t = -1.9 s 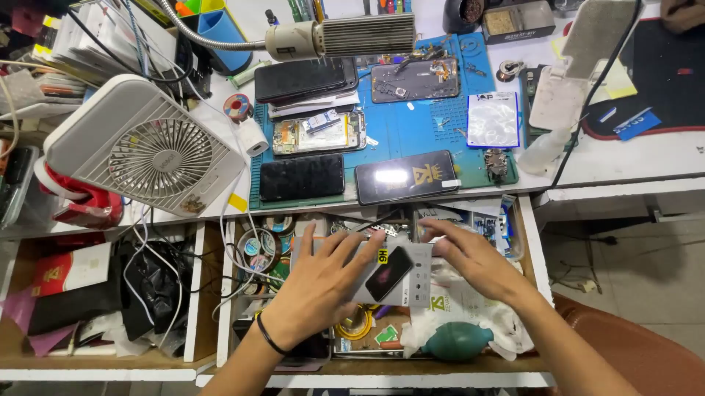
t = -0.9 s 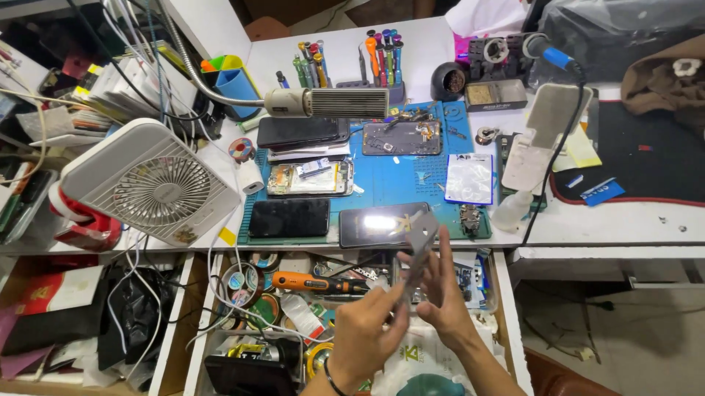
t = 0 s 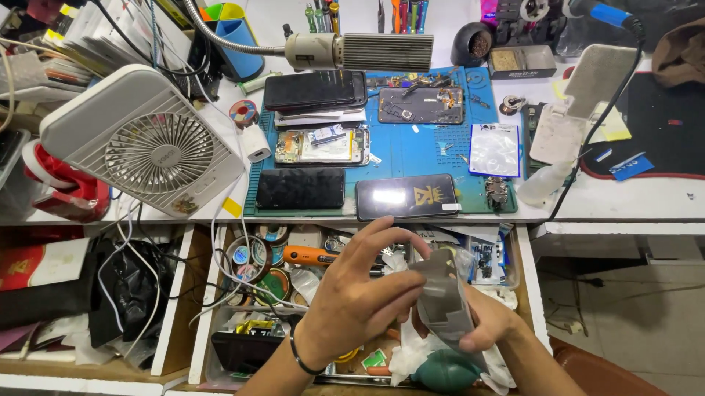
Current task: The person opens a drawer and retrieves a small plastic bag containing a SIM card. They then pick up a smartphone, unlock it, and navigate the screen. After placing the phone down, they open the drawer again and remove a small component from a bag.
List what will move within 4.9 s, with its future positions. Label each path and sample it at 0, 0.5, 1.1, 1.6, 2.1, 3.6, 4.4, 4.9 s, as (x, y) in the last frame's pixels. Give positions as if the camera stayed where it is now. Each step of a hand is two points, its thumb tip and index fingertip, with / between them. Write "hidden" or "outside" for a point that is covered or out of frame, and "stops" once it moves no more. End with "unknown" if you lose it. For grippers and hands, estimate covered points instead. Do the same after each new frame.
grey screen protector package: (446, 297) (446, 312) (440, 302) (476, 350) (435, 315) (426, 335) (471, 279) (450, 279)
pink and green wipe sachets: hidden hidden hidden hidden hidden hidden (327, 234) (347, 216)
left hand: (423, 285)/(418, 283) (439, 296)/(423, 293) (415, 323)/(410, 310) (387, 383)/(377, 393) (396, 354)/(389, 363) (413, 345)/(411, 348) (333, 233)/(336, 224) (339, 216)/(341, 206)
right hand: (458, 345)/(420, 321) (458, 357)/(412, 254) (446, 351)/(418, 243) (430, 353)/(539, 285) (424, 320)/(457, 285) (445, 374)/(387, 297) (501, 230)/(459, 218) (481, 221)/(431, 219)

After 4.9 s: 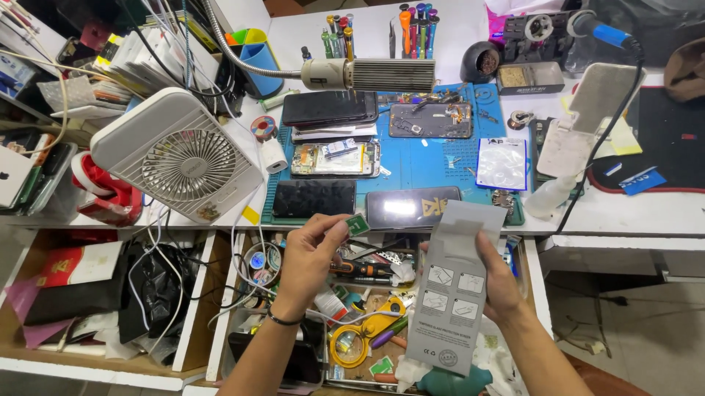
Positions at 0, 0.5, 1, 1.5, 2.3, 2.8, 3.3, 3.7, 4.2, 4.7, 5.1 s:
grey screen protector package: (454, 288) (452, 296) (455, 319) (447, 326) (469, 238) (482, 255) (488, 253) (495, 252) (492, 251) (491, 255) (498, 264)
pink and green wipe sachets: (355, 225) (326, 196) stops
left hand: (347, 225)/(350, 216) (323, 181)/(309, 164) (435, 257)/(438, 246) (436, 282)/(438, 261) (399, 249)/(391, 230) (426, 269)/(415, 250) (431, 271)/(426, 252) (421, 270)/(419, 250) (430, 267)/(423, 249) (411, 272)/(416, 241) (429, 275)/(413, 239)
right hand: (484, 232)/(436, 230) (471, 235)/(432, 235) (478, 261)/(413, 283) (486, 264)/(416, 272) (481, 255)/(479, 217) (478, 271)/(482, 210) (484, 262)/(485, 212) (490, 261)/(480, 210) (480, 265)/(483, 211) (480, 260)/(494, 211) (470, 270)/(477, 220)

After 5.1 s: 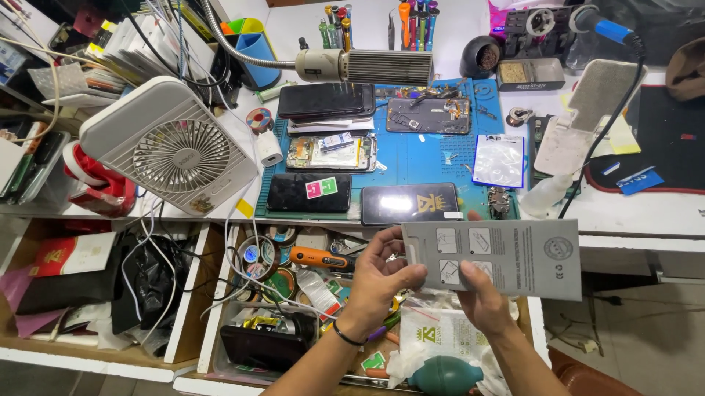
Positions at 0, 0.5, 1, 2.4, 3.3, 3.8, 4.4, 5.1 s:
grey screen protector package: (491, 259) (488, 264) (483, 259) (483, 234) (642, 176) stops
pink and green wipe sachets: (321, 188) (321, 188) (321, 188) (321, 188) (321, 188) (321, 185) (338, 213) (420, 249)
left hand: (422, 269)/(408, 232) (431, 271)/(418, 246) (432, 282)/(431, 259) (434, 279)/(432, 255) (325, 283)/(333, 267) (319, 216)/(322, 180) (331, 216)/(339, 211) (374, 248)/(387, 243)
right hand: (464, 265)/(473, 215) (463, 271)/(462, 221) (471, 269)/(462, 223) (461, 261)/(459, 231) unknown

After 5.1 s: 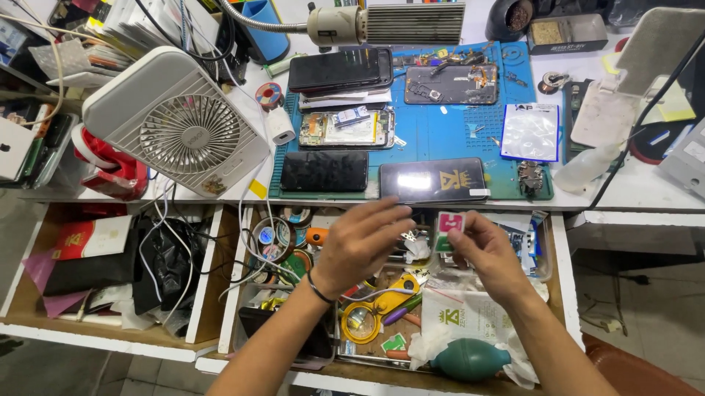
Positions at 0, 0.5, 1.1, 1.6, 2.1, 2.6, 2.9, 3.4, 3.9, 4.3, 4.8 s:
pink and green wipe sachets: (448, 232) (551, 197) (560, 208) (542, 214) (487, 219) (454, 247) (455, 237) (436, 259) (442, 277) stops
clear glass screen protector with white tab: (432, 180) (432, 180) (431, 178) (375, 174) (324, 170) stops
left hand: (399, 231)/(413, 226) (344, 220)/(351, 208) (418, 217)/(434, 191) (349, 194)/(367, 180) (313, 198)/(326, 175) (455, 234)/(454, 238) (449, 238)/(446, 228) (448, 245)/(440, 256) (451, 252)/(426, 267) (445, 206)/(446, 152) (438, 220)/(443, 143)
right hand: (450, 235)/(449, 238) (563, 194)/(543, 191) (560, 200)/(554, 204) (535, 207)/(535, 217) (491, 214)/(473, 215) (455, 239)/(456, 260) (462, 234)/(465, 255) (449, 243)/(447, 264) (454, 252)/(457, 273) (440, 266)/(459, 278) (441, 265)/(462, 277)

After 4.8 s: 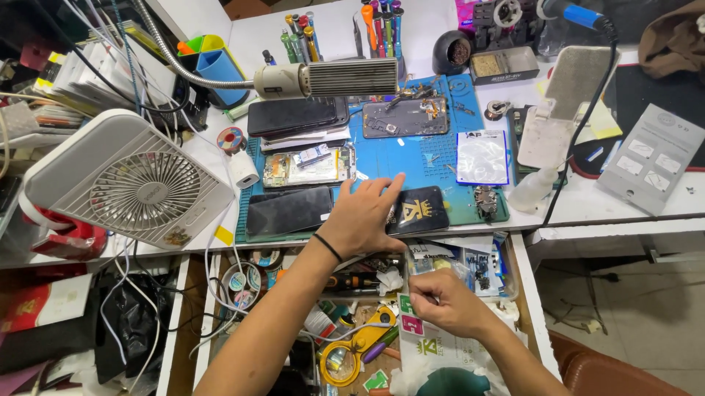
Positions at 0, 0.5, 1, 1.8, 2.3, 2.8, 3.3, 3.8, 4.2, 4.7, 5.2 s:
pink and green wipe sachets: (410, 315) (405, 314) (418, 292) hidden hidden hidden hidden hidden hidden hidden hidden
black smartphone with gold crown wallpaper: (401, 213) (397, 213) (398, 215) (434, 259) (433, 263) (425, 267) (428, 264) (439, 252) (444, 241) (544, 56) outside
left hand: (406, 251)/(402, 177) (377, 246)/(380, 186) (376, 244)/(380, 194) (422, 284)/(413, 263) (404, 266)/(410, 266) (380, 224)/(383, 227) (359, 242)/(368, 216) (407, 258)/(413, 221) (348, 251)/(345, 202) (332, 259)/(326, 222) (366, 278)/(349, 239)
right hand: (412, 298)/(433, 308) (409, 298)/(428, 304) (418, 270)/(418, 280) (471, 240)/(435, 237) (470, 243)/(431, 238) (460, 246)/(424, 239) (467, 254)/(434, 229) (481, 236)/(423, 233) (491, 219)/(428, 205) (548, 50)/(587, 47) outside

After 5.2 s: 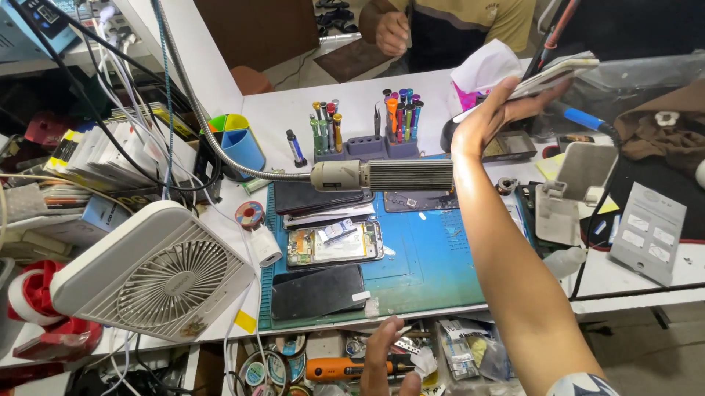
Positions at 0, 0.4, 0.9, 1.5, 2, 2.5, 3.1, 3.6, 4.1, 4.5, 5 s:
black smartphone with gold crown wallpaper: (529, 86) (512, 78) (511, 75) (512, 77) (519, 79) (523, 79) (522, 80) (572, 161) (476, 357) (463, 343) (446, 334)
left hand: (416, 370)/(392, 324) (412, 360)/(405, 329) (425, 378)/(400, 331) (425, 378)/(398, 331) (425, 375)/(404, 331) (421, 379)/(394, 331) (418, 370)/(392, 329) (414, 377)/(391, 332) outside/(424, 328) outside/(420, 309) (451, 388)/(419, 299)
right hand: (520, 81)/(569, 81) (497, 74)/(547, 75) (491, 76)/(539, 74) (493, 75)/(540, 75) (499, 80)/(545, 78) (505, 82)/(548, 78) (512, 80)/(549, 76) (623, 172)/(545, 130) (510, 347)/(454, 332) (488, 330)/(442, 326) (458, 359)/(438, 340)

